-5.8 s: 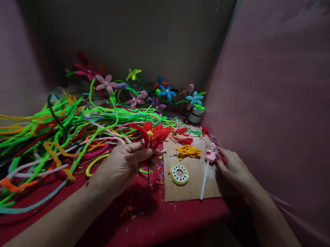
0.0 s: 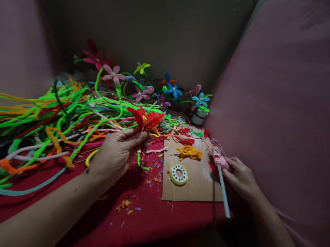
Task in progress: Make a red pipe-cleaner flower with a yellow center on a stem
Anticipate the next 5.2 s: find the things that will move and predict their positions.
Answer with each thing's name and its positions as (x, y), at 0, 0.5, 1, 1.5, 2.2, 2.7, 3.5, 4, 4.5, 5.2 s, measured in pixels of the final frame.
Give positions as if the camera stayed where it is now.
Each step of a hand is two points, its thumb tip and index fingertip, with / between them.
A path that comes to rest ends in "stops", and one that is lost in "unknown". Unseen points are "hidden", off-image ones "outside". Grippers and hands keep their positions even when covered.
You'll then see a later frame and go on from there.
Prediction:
red pipe-cleaner flower with yellow center: (145, 121) (147, 123) (155, 133) (160, 133) (162, 137) (166, 142) (166, 147) (167, 142) (163, 145) (166, 147)
pink hot glue gun: (220, 158) (217, 160) (221, 166) stops
left hand: (148, 135)/(148, 133) (149, 137)/(149, 134) (159, 147)/(159, 145) (161, 148)/(162, 146) (163, 157)/(162, 155) (163, 165)/(163, 163) (158, 174)/(160, 173) (165, 166)/(159, 169) (167, 158)/(165, 155) (149, 155)/(158, 154)
right hand: (222, 166)/(217, 161) (223, 164)/(218, 154) (161, 145)/(158, 146) (165, 147)/(165, 151) (163, 152)/(161, 158) (159, 158)/(158, 149) (159, 165)/(157, 156) (163, 158)/(155, 163) (163, 154)/(160, 160) (163, 156)/(156, 159)

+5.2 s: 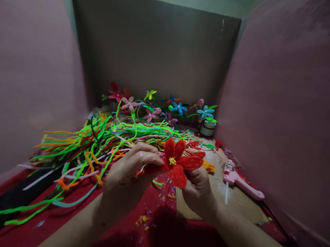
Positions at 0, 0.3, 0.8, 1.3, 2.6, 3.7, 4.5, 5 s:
red pipe-cleaner flower with yellow center: (173, 162) (176, 163) (177, 175) (176, 185) (189, 171) (185, 152) (181, 154) (174, 152)
left hand: (159, 170)/(165, 169) (160, 177)/(172, 175) (179, 159)/(181, 156) (187, 160)/(182, 151) (197, 180)/(198, 178) (174, 160)/(172, 155) (189, 168)/(184, 175) (184, 164)/(180, 174)
right hand: (172, 171)/(167, 173) (178, 171)/(170, 170) (182, 179)/(173, 179) (183, 186)/(176, 193) (182, 178)/(182, 190) (187, 163)/(183, 166) (189, 164)/(185, 168) (182, 162)/(184, 162)

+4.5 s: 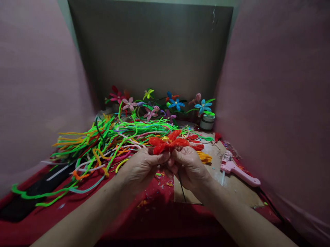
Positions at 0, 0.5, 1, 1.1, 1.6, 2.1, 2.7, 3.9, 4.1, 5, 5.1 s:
red pipe-cleaner flower with yellow center: (168, 143) (162, 142) (162, 142) (162, 143) (136, 124) (151, 137) (149, 139) (152, 142) (157, 145) (161, 149) (162, 150)
yellow-green tape roll: hidden hidden hidden hidden (187, 178) (179, 157) (166, 151) (168, 151) (175, 164) (171, 170) (171, 171)
left hand: (174, 155)/(172, 162) (171, 152)/(167, 160) (170, 151)/(169, 157) (171, 153)/(169, 157) (147, 131)/(146, 131) (154, 144)/(153, 144) (154, 148)/(151, 146) (155, 150)/(155, 149) (161, 154)/(160, 155) (164, 157)/(163, 161) (164, 158)/(163, 162)
right hand: (173, 151)/(173, 156) (168, 150)/(173, 151) (166, 151)/(173, 151) (165, 151)/(172, 151) (188, 176)/(182, 165) (179, 164)/(177, 145) (162, 156)/(165, 145) (170, 150)/(172, 155) (164, 154)/(165, 158) (161, 156)/(162, 159) (161, 157)/(160, 159)

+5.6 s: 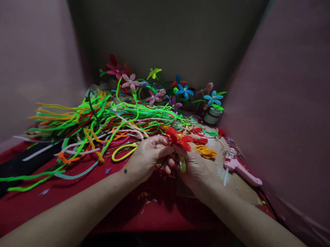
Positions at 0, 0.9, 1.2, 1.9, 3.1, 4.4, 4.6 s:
yellow-green tape roll: (183, 164) (185, 162) (188, 164) (190, 165) (184, 168) stops
left hand: (177, 147)/(173, 148) (174, 146)/(176, 146) (173, 147)/(175, 142) (173, 149)/(177, 145) (169, 150)/(173, 152) (170, 151)/(173, 152) (169, 148)/(172, 149)
right hand: (173, 144)/(171, 145) (179, 144)/(179, 140) (179, 146)/(182, 146) (181, 146)/(182, 146) (178, 153)/(180, 161) (176, 153)/(177, 152) (178, 150)/(179, 148)

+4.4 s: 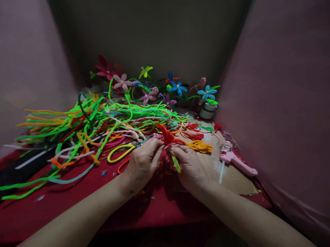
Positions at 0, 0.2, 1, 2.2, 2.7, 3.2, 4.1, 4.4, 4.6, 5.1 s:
red pipe-cleaner flower with yellow center: (168, 137) (167, 137) (169, 138) (171, 138) (173, 140) (175, 137) (168, 139) (171, 140) (171, 138) (172, 136)
left hand: (163, 148)/(166, 149) (162, 145)/(166, 146) (166, 149)/(168, 150) (167, 150)/(170, 145) (168, 152)/(167, 152) (172, 149)/(170, 151) (167, 151)/(163, 154) (169, 150)/(168, 159) (171, 149)/(170, 150) (169, 151)/(170, 151)
right hand: (169, 149)/(170, 148) (170, 147)/(172, 145) (170, 146)/(168, 141) (171, 146)/(168, 147) (170, 150)/(168, 146) (168, 143)/(168, 141) (169, 149)/(169, 147) (171, 147)/(169, 148) (173, 142)/(167, 143) (171, 143)/(169, 137)

